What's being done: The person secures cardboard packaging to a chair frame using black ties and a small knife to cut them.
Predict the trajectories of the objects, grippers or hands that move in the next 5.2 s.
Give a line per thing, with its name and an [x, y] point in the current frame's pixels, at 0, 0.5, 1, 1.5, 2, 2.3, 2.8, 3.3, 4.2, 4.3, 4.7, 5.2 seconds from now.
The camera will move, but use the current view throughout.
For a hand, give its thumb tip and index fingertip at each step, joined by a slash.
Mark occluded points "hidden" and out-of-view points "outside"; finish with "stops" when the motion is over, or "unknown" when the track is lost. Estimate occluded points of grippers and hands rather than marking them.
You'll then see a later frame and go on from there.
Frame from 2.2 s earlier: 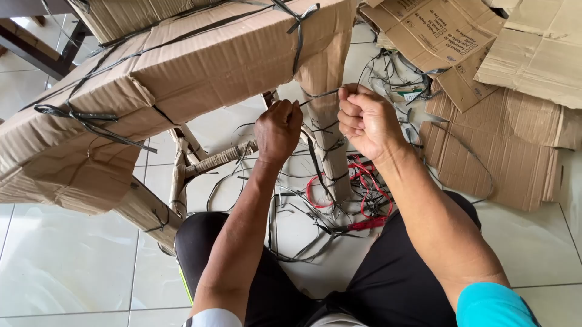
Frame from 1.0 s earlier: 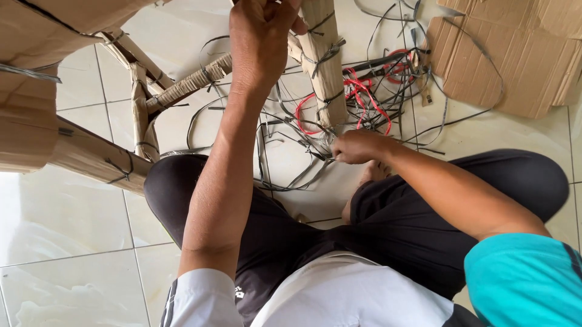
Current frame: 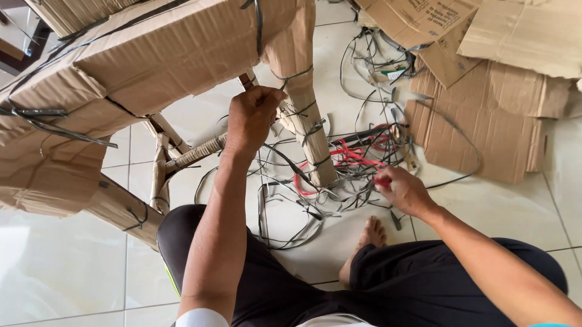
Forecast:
red utility knife: [383, 181] [362, 106] [312, 112] [305, 106] [300, 128] [290, 195] [309, 217] stops
long black plastic tie: [275, 151] [262, 161] [274, 153] [286, 157] [277, 156] [238, 180] [172, 150] [215, 178] [211, 201] [211, 200] [166, 200] [208, 152]
left hand: [278, 96]/[284, 99] [270, 101]/[274, 103] [269, 103]/[273, 108] [276, 107]/[276, 113] [264, 116]/[270, 114] [223, 120]/[234, 130] [138, 141]/[181, 136] [187, 143]/[206, 146] [49, 173]/[78, 181] [41, 176]/[70, 183] [128, 163]/[150, 172] [149, 140]/[69, 158]
right hand: [376, 188]/[380, 177] [360, 114]/[346, 102] [322, 115]/[312, 124] [314, 112]/[310, 126] [311, 132]/[308, 147] [300, 202]/[301, 200] [310, 212]/[315, 214] [227, 217]/[213, 205] [328, 195]/[336, 202] [322, 190]/[329, 197] [224, 192]/[213, 146] [220, 172]/[216, 185]

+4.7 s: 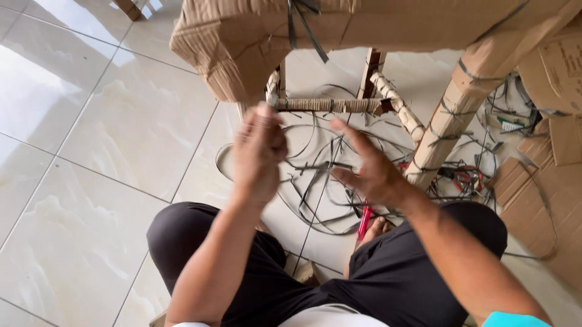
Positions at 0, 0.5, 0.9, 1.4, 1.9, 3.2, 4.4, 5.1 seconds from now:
long black plastic tie: [280, 159] [322, 121] [299, 126] [295, 89] [300, 149] [311, 163] [286, 83] [311, 83]
left hand: [262, 105]/[277, 124] [278, 85]/[204, 72] [260, 72]/[226, 62] [270, 75]/[241, 61] [275, 79]/[247, 66] [273, 90]/[255, 62] [226, 61]/[253, 71] [232, 80]/[244, 89]
right hand: [328, 172]/[334, 118] [325, 146]/[314, 157] [308, 156]/[304, 169] [288, 100]/[271, 78] [279, 79]/[274, 75] [245, 88]/[271, 83] [259, 111]/[276, 80] [319, 89]/[316, 109]

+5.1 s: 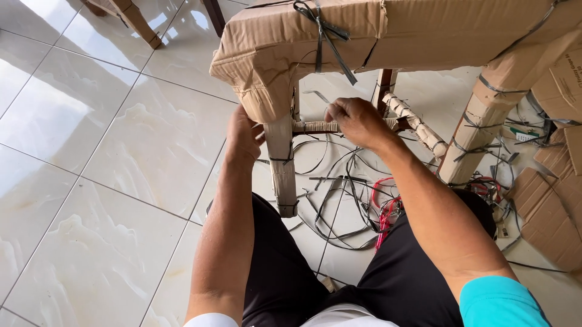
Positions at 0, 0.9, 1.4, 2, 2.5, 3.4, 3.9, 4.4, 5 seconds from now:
long black plastic tie: [325, 100] [300, 110] [298, 98] [323, 110] [296, 103] [286, 117] [283, 108] stops
left hand: [250, 97]/[261, 105] [265, 96]/[270, 92] [244, 93]/[245, 89] [212, 93]/[216, 91] [266, 103]/[269, 102] [275, 103]/[275, 112] [266, 101]/[263, 113] [274, 103]/[269, 113] [273, 103]/[269, 113]
right hand: [332, 106]/[328, 124] [297, 106]/[297, 121] [301, 96]/[303, 110] [310, 92]/[306, 95] [300, 96]/[294, 101] [280, 157]/[278, 157] [304, 104]/[289, 82] [314, 107]/[314, 97] [290, 106]/[280, 95]

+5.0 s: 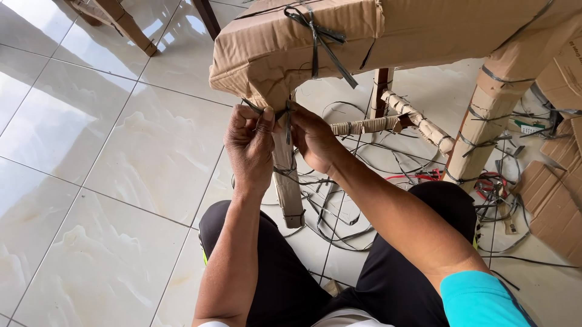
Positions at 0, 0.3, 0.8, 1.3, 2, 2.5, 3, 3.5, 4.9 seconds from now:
long black plastic tie: [282, 114] [285, 113] [287, 110] [281, 106] [280, 122] [281, 129] [284, 118] [278, 114] [283, 112]
left hand: [268, 110]/[264, 121] [269, 110]/[267, 121] [279, 113]/[278, 120] [279, 115]/[275, 116] [267, 115]/[257, 113] [271, 114]/[274, 130] [271, 119]/[273, 127] [271, 119]/[260, 124] [254, 119]/[255, 119]
right hand: [286, 111]/[275, 100] [296, 117]/[284, 100] [291, 96]/[283, 108] [276, 115]/[278, 111] [290, 122]/[289, 129] [290, 134]/[291, 142] [296, 118]/[287, 104] [297, 118]/[289, 110] [322, 83]/[331, 93]

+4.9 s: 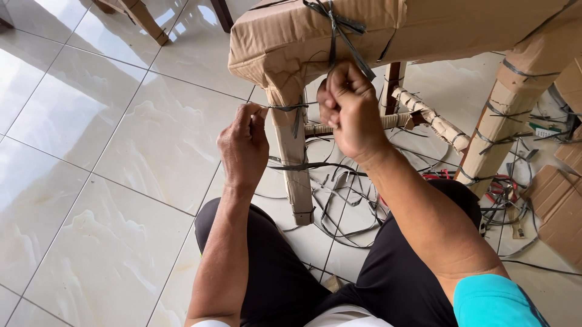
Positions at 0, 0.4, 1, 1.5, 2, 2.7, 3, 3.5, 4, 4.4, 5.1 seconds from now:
long black plastic tie: [289, 107] [284, 111] [264, 129] [278, 130] [287, 121] [289, 121] [290, 120] [289, 118] [292, 118] [298, 112] [298, 116]
left hand: [260, 113]/[261, 113] [252, 100]/[264, 104] [244, 97]/[255, 113] [284, 94]/[275, 110] [275, 105]/[260, 110] [275, 121]/[278, 134] [274, 116]/[279, 125] [281, 105]/[281, 114] [271, 114]/[274, 119] [292, 127]/[296, 113] [296, 122]/[299, 121]
right hand: [330, 78]/[339, 88] [302, 107]/[305, 114] [259, 152]/[269, 155] [275, 136]/[285, 137] [320, 98]/[320, 121] [324, 111]/[321, 130] [330, 103]/[325, 124] [298, 104]/[314, 123] [317, 95]/[320, 118] [321, 90]/[322, 111] [305, 120]/[296, 108]

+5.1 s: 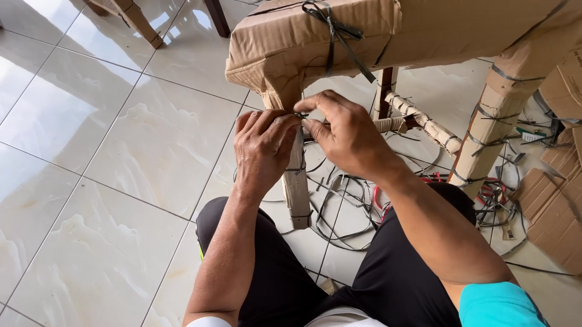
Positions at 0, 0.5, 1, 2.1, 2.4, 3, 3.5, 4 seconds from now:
long black plastic tie: [301, 115] [298, 118] [274, 110] [278, 118] [281, 118] [283, 120] [282, 121] [290, 118]
left hand: [298, 122]/[301, 121] [286, 117]/[284, 119] [290, 116]/[271, 104] [273, 125]/[256, 101] [282, 117]/[289, 143] [268, 116]/[274, 124] [283, 124]/[285, 126] [257, 122]/[262, 117]
right hand: [307, 120]/[299, 108] [311, 112]/[303, 108] [291, 128]/[283, 117] [285, 124]/[282, 120] [290, 119]/[290, 119] [296, 113]/[294, 118] [292, 118]/[288, 125] [312, 97]/[313, 103]

